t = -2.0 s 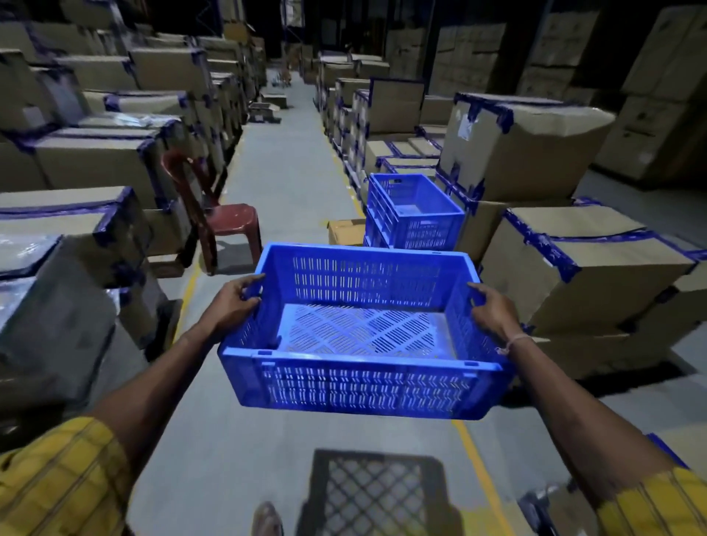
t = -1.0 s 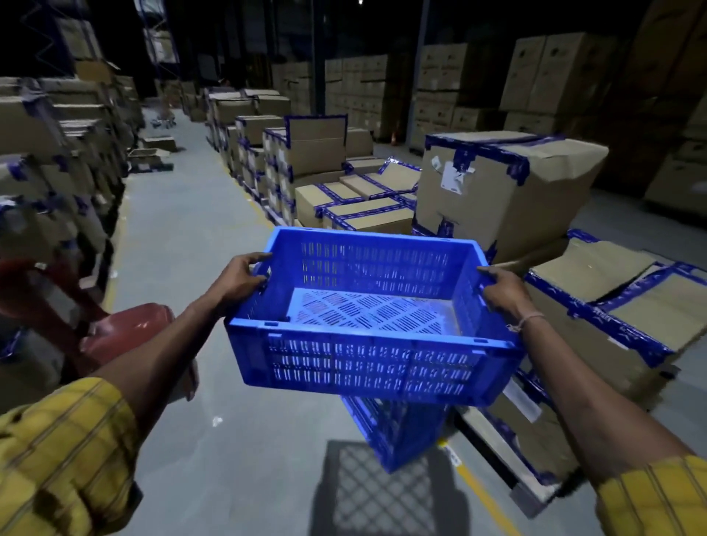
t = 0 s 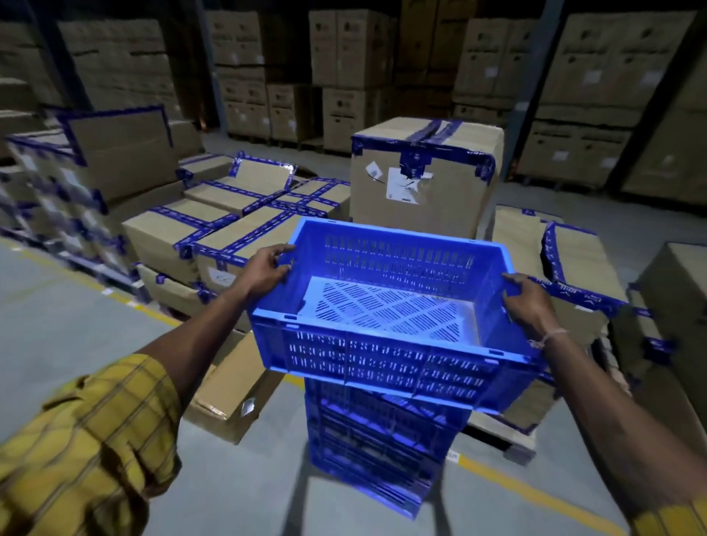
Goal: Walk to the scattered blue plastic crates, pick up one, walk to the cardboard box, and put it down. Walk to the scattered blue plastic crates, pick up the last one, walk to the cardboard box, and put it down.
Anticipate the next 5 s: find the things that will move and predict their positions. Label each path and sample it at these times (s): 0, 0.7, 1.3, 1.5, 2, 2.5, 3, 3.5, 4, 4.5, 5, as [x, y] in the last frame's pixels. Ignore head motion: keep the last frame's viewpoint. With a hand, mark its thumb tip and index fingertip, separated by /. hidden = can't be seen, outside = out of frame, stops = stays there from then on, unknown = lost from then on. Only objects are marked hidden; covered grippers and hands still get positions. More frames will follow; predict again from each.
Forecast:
blue plastic crate with lattice bottom: [392, 313] [401, 287] [400, 292] [398, 292] [396, 286] [399, 287] [396, 288] [392, 284] [392, 284] [392, 284] hidden
left hand: [286, 267]/[293, 249] [325, 239]/[329, 225] [324, 242]/[331, 232] [322, 245]/[327, 233] [330, 251]/[331, 232] [328, 255]/[332, 226] [332, 256]/[331, 228] [386, 261]/[389, 237] [556, 314]/[566, 284] outside outside
right hand: [509, 300]/[505, 277] [499, 285]/[502, 270] [497, 294]/[506, 272] [496, 292]/[503, 270] [493, 290]/[509, 266] [495, 304]/[511, 269] [494, 310]/[512, 275] [508, 311]/[548, 310] outside outside unknown

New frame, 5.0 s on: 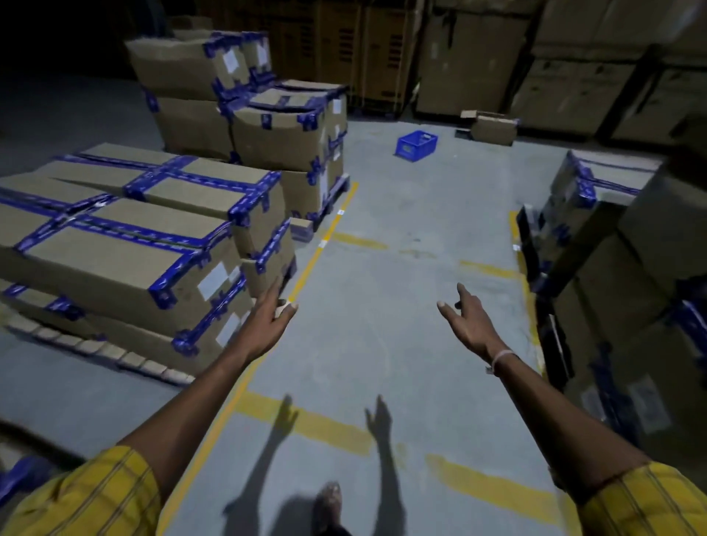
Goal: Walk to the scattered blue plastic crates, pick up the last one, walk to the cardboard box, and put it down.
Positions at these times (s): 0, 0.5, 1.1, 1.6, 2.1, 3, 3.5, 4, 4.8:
left hand: [297, 304]/[284, 272] [383, 206]/[378, 188] [415, 159]/[409, 146] [406, 133]/[399, 132] [420, 117]/[415, 115] [432, 97]/[428, 95] [443, 85]/[438, 85] [449, 71]/[441, 73] [431, 76]/[424, 76]
right hand: [440, 303]/[460, 284] [480, 227]/[501, 224] [486, 166]/[499, 164] [461, 137]/[472, 140] [466, 123]/[475, 129] [470, 94]/[476, 99] [475, 85]/[481, 89] [474, 68]/[478, 72] [451, 68]/[451, 71]

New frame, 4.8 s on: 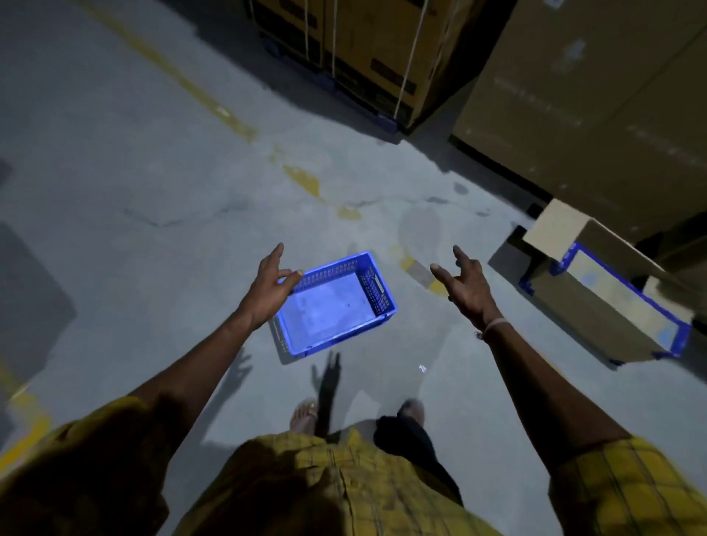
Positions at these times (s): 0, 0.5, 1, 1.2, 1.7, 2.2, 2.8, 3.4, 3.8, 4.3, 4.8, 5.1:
blue plastic crate with solid bottom: [333, 304] [333, 304] [333, 304] [333, 304] [333, 305] [316, 288] [263, 255] [138, 386] outside outside hidden hidden
left hand: [298, 272]/[279, 244] [309, 267]/[278, 252] [306, 309]/[281, 297] [305, 309]/[281, 305] [298, 309]/[277, 303] [264, 306]/[245, 304] [181, 318]/[132, 297] outside outside unknown
right hand: [434, 264]/[455, 247] [407, 226]/[414, 205] [370, 273]/[375, 256] [368, 283]/[372, 265] [367, 284]/[372, 271] [366, 254]/[359, 236] [336, 180]/[314, 161] [184, 216]/[132, 199] outside outside unknown

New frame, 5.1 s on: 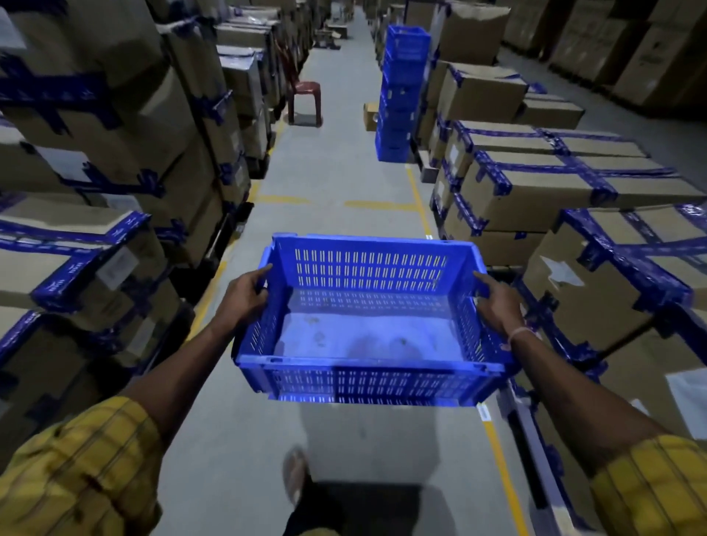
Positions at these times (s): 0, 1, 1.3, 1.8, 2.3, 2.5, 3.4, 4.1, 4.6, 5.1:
blue plastic crate with solid bottom: [373, 320] [352, 161] [350, 130] [340, 101] [342, 77] [344, 65] [343, 32] [356, 13] [367, 8] [382, 6]
left hand: [263, 293]/[274, 268] [296, 144]/[301, 136] [302, 113]/[304, 109] [301, 87]/[304, 82] [310, 62]/[313, 57] [313, 53]/[317, 49] [321, 17]/[326, 15] outside outside outside
right hand: [481, 303]/[476, 280] [407, 153]/[406, 145] [399, 121]/[397, 114] [379, 98]/[380, 92] [375, 75]/[377, 70] [376, 61]/[377, 57] [369, 22]/[373, 19] [377, 2]/outside outside outside

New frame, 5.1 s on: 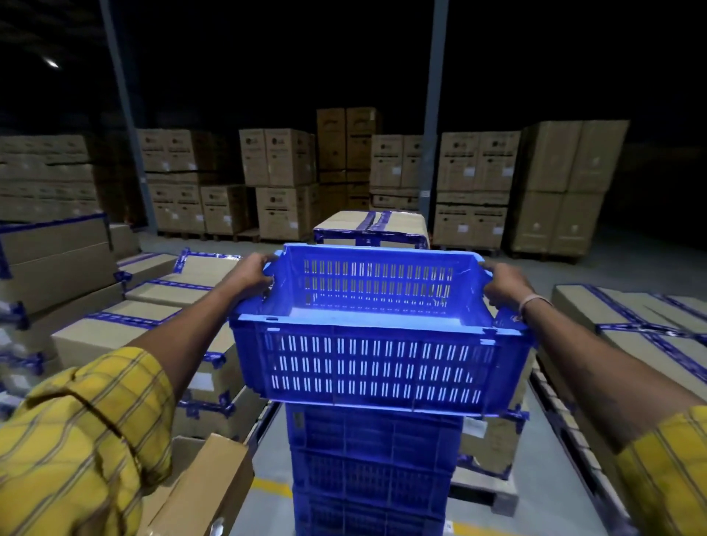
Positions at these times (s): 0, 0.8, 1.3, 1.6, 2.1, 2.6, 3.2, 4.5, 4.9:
blue plastic crate with solid bottom: [379, 326] [374, 296] [379, 297] [382, 297] [381, 299] [379, 299] [377, 298] [364, 294] [369, 294]
left hand: [266, 280]/[276, 262] [294, 259]/[300, 250] [303, 263]/[305, 252] [298, 266]/[303, 262] [301, 267]/[304, 260] [305, 265]/[304, 254] [311, 266]/[308, 259] [419, 288]/[409, 295] [431, 315]/[422, 301]
right hand: [490, 288]/[482, 266] [458, 270]/[460, 262] [460, 271]/[460, 264] [461, 271]/[461, 264] [463, 275]/[464, 255] [461, 278]/[469, 255] [447, 287]/[463, 265] [460, 271]/[474, 277] [530, 319]/[512, 324]

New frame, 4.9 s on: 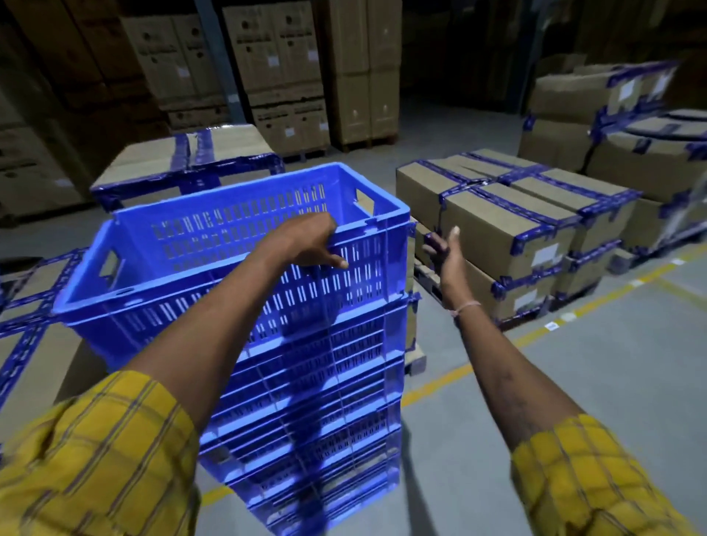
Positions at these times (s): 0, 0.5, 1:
right hand: [453, 226]/[427, 235] [400, 266]/[383, 270] [404, 146]/[388, 169]

